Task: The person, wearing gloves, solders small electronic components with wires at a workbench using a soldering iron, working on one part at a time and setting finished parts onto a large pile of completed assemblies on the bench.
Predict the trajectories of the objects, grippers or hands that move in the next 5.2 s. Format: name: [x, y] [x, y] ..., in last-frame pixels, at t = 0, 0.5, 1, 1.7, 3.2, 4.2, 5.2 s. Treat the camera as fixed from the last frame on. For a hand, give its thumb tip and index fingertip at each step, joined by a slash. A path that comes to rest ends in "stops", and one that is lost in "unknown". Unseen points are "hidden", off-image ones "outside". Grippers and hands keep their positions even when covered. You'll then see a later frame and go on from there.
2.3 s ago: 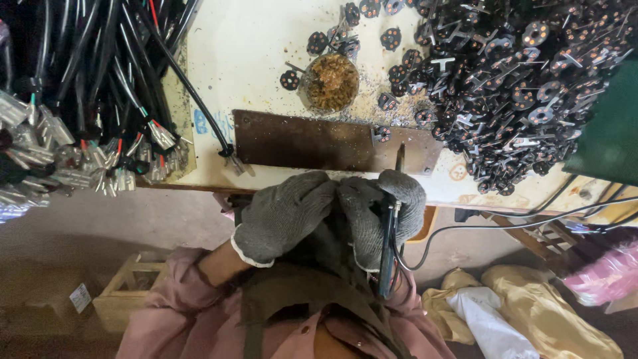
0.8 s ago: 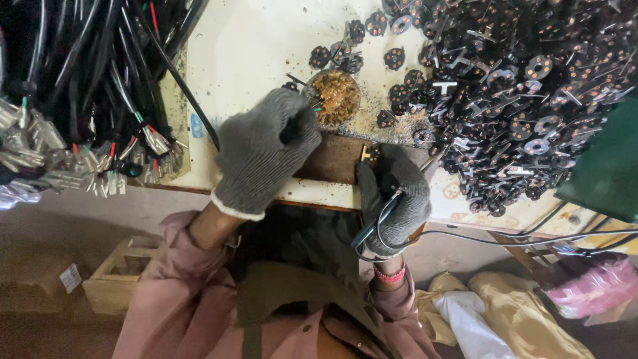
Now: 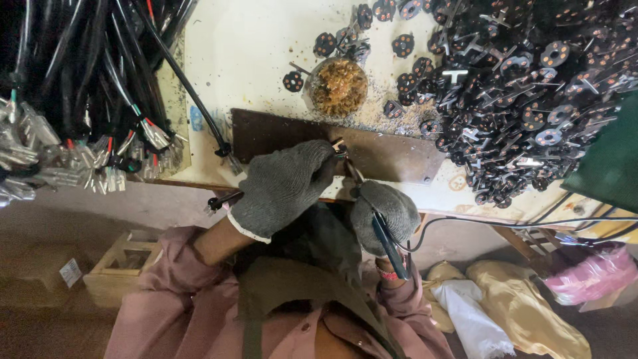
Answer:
soldering iron: [375, 214] [375, 215] [369, 218] [378, 213] [372, 220] [375, 217] [400, 235]
small black disc with metal tab: [340, 150] [340, 152] [341, 153] [342, 150] [340, 156] [345, 152] [341, 163]
left hand: [332, 164]/[328, 155] [332, 169]/[327, 158] [337, 177]/[331, 164] [335, 171]/[331, 162] [335, 176]/[327, 173] [339, 167]/[328, 171] [335, 178]/[333, 173]
right hand: [370, 204]/[373, 191] [359, 201]/[366, 192] [349, 205]/[362, 195] [357, 201]/[364, 189] [353, 209]/[362, 195] [355, 204]/[363, 190] [384, 197]/[401, 194]

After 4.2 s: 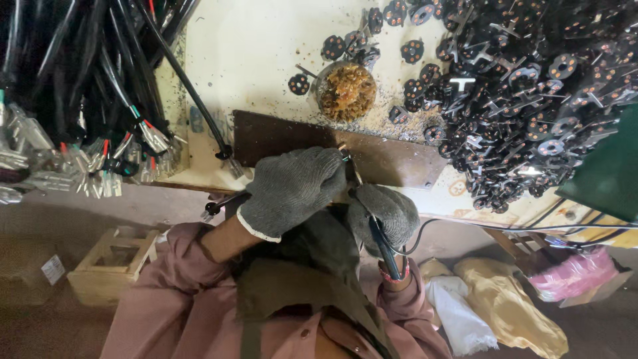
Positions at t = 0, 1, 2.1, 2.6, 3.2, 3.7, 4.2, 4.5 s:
soldering iron: [373, 219] [399, 239] [356, 212] [393, 210] [402, 210] [408, 207] [393, 211] [373, 203]
black cable with coloured wires: [237, 197] [233, 195] [245, 198] [327, 175] [336, 174] [307, 79] [304, 154] [338, 186]
small black disc with metal tab: [345, 154] [342, 165] [350, 157] [341, 151] [343, 157] [296, 57] [301, 134] [341, 162]
left hand: [339, 170]/[329, 173] [335, 181]/[333, 175] [345, 167]/[334, 165] [329, 192]/[333, 179] [339, 190]/[340, 182] [313, 110]/[305, 99] [315, 169]/[307, 159] [334, 194]/[337, 180]
right hand: [353, 205]/[362, 192] [384, 201]/[401, 198] [338, 201]/[343, 195] [347, 190]/[384, 177] [357, 190]/[397, 175] [379, 175]/[402, 174] [364, 174]/[374, 160] [340, 188]/[359, 169]

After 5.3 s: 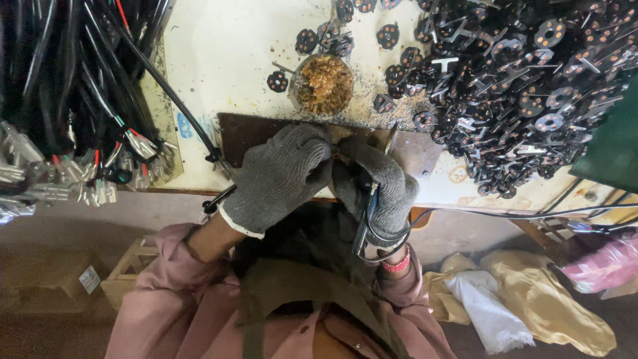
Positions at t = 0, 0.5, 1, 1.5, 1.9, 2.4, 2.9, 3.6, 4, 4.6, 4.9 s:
soldering iron: [375, 191] [380, 218] [361, 220] [369, 219] [370, 217] [376, 216] [377, 214] [372, 217] stops
right hand: [336, 165]/[352, 147] [360, 190]/[366, 175] [347, 206]/[351, 197] [348, 210]/[356, 198] [351, 205]/[357, 195] [362, 201]/[361, 195] [363, 197]/[366, 194] [355, 207]/[361, 195] [351, 211]/[358, 196] [344, 210]/[348, 194] [349, 212]/[353, 192]

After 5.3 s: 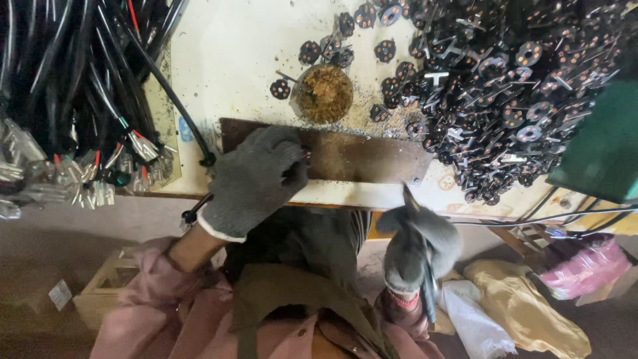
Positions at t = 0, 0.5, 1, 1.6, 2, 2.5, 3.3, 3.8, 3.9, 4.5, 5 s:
soldering iron: [423, 249] [422, 196] [368, 215] [390, 209] [401, 202] [406, 191] [395, 188] [396, 187] [395, 188] [400, 190] [419, 202]
black cable with coloured wires: [203, 202] [202, 204] [200, 206] [230, 198] [280, 180] hidden hidden hidden hidden hidden hidden
small black disc with metal tab: [305, 155] [303, 154] [303, 148] [336, 165] [326, 165] hidden hidden hidden hidden hidden hidden
small black disc with metal tab: hidden hidden [380, 152] [367, 150] stops
black cable with coloured wires: hidden hidden hidden hidden hidden hidden [156, 59] [287, 115] [287, 112] [292, 166] [316, 192]
left hand: [305, 164]/[300, 157] [294, 161]/[291, 154] [299, 158]/[294, 150] [331, 178]/[329, 168] [281, 194]/[283, 163] [301, 154]/[275, 100] [184, 91]/[136, 38] [263, 103]/[209, 45] [277, 99]/[237, 47] [278, 184]/[280, 163] [311, 207]/[317, 189]
right hand: [411, 229]/[410, 195] [400, 155]/[412, 147] [370, 178]/[369, 160] [381, 193]/[365, 199] [376, 176]/[396, 168] [384, 170]/[406, 163] [376, 162]/[392, 153] [378, 169]/[393, 156] [381, 164]/[393, 153] [378, 178]/[393, 166] [373, 175]/[392, 175]

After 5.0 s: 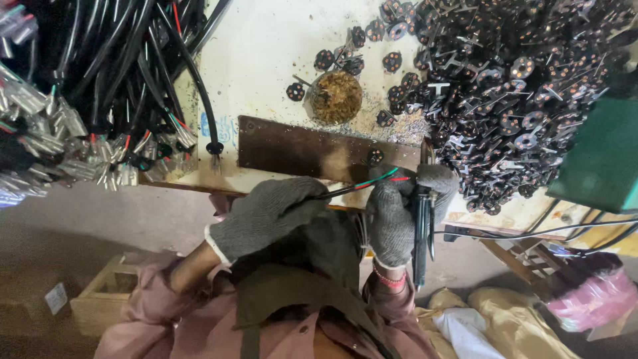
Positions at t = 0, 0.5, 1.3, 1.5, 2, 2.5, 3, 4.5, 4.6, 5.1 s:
soldering iron: [423, 209] [376, 222] [382, 217] [374, 219] [391, 212] [385, 211] [386, 215] [360, 194] [380, 204] [370, 224]
small black disc with metal tab: [375, 157] [375, 157] [375, 157] [375, 157] [375, 157] [375, 157] [375, 157] [332, 157] stops
black cable with coloured wires: [324, 195] [319, 189] [328, 182] [329, 192] [333, 196] [337, 191] [336, 192] [320, 163] [221, 203] [234, 196]
left hand: [319, 209]/[325, 193] [317, 200]/[320, 185] [321, 196]/[325, 184] [321, 206]/[323, 193] [322, 203]/[321, 192] [330, 200]/[330, 193] [328, 201]/[330, 196] [315, 165]/[305, 165] [320, 168]/[310, 167] [331, 170]/[318, 169]
right hand: [379, 182]/[397, 182] [336, 189]/[361, 179] [340, 197]/[369, 183] [337, 207]/[365, 185] [349, 208]/[380, 179] [345, 206]/[380, 185] [372, 203]/[381, 186] [327, 175]/[356, 164] [350, 203]/[361, 184] [355, 217]/[358, 202]

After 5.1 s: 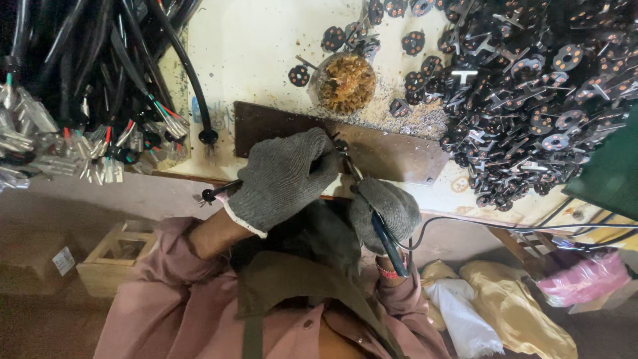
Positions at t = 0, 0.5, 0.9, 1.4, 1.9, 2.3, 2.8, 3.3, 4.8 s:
soldering iron: [375, 213] [373, 213] [368, 217] [374, 216] [374, 214] [377, 215] [376, 214] [376, 217] [401, 213]
small black disc with metal tab: [340, 144] [340, 143] [341, 147] [340, 145] [341, 144] [342, 144] [342, 147] [342, 148] [346, 158]
left hand: [336, 159]/[322, 158] [337, 161]/[324, 159] [338, 162]/[329, 163] [338, 162]/[328, 164] [337, 164]/[327, 162] [338, 163]/[330, 159] [335, 165]/[328, 163] [336, 166]/[329, 164] [340, 174]/[330, 168]
right hand: [358, 206]/[362, 190] [354, 202]/[361, 190] [353, 199]/[362, 190] [354, 202]/[363, 191] [358, 201]/[366, 189] [358, 204]/[367, 189] [357, 204]/[367, 192] [360, 201]/[367, 188] [384, 231]/[388, 223]

